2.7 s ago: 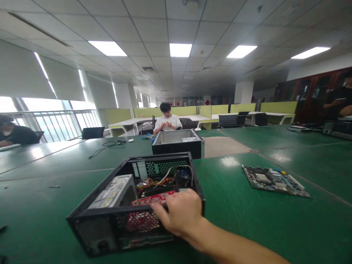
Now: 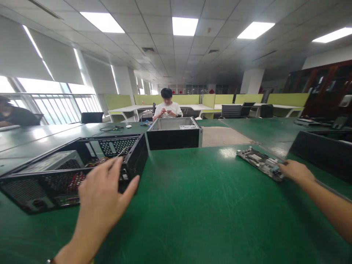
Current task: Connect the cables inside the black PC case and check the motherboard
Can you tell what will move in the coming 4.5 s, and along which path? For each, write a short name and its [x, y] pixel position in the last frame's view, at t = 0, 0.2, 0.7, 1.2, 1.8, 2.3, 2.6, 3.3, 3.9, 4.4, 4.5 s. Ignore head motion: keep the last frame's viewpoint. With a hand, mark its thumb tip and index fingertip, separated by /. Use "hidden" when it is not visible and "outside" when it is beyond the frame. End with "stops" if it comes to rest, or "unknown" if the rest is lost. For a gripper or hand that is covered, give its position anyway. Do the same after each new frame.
black open PC case: [74, 172] [76, 175] [94, 179] [201, 219] stops
left hand: [137, 177]/[129, 163] [140, 161]/[128, 163] [158, 174]/[149, 176] [200, 199]/[195, 199] [186, 197]/[184, 194] [187, 201]/[183, 198] [189, 200]/[184, 197] [191, 198]/[186, 197] [191, 198]/[186, 195] [192, 202]/[186, 197] [192, 202]/[186, 197]
right hand: [279, 163]/[284, 166] [272, 164]/[275, 166] [288, 166]/[284, 167] unknown

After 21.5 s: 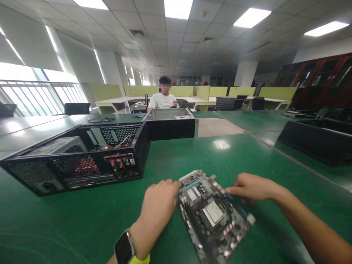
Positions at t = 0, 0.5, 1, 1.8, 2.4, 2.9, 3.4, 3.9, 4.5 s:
loose motherboard: [212, 213] [210, 211] [211, 210] [236, 225] [227, 226] [226, 224] [232, 216] [231, 212] [237, 190]
left hand: [176, 202]/[176, 197] [208, 257]/[194, 230] outside/[201, 229] [174, 191]/[173, 175] outside/[225, 235] [233, 246]/[227, 240] [158, 196]/[160, 182] [168, 206]/[169, 206] [136, 145]/[127, 137]
right hand: [224, 188]/[234, 199] [225, 183]/[220, 175] [222, 186]/[224, 186] [234, 188]/[248, 202] [232, 206]/[224, 184] [239, 190]/[236, 194] [260, 223]/[249, 212] [222, 252]/[208, 238] [239, 208]/[219, 189]

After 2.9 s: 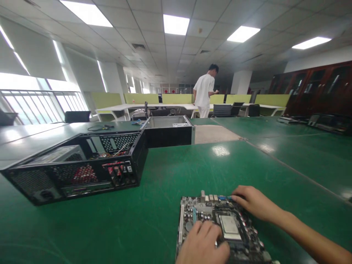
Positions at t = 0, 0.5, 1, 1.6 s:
loose motherboard: [220, 231] [224, 222] [225, 219] [231, 196]
left hand: [226, 254]/[221, 247] [153, 203]/[156, 188] [163, 212]/[164, 213] [134, 153]/[126, 145]
right hand: [232, 197]/[231, 201] [249, 228]/[241, 218] [215, 259]/[202, 245] [233, 215]/[214, 196]

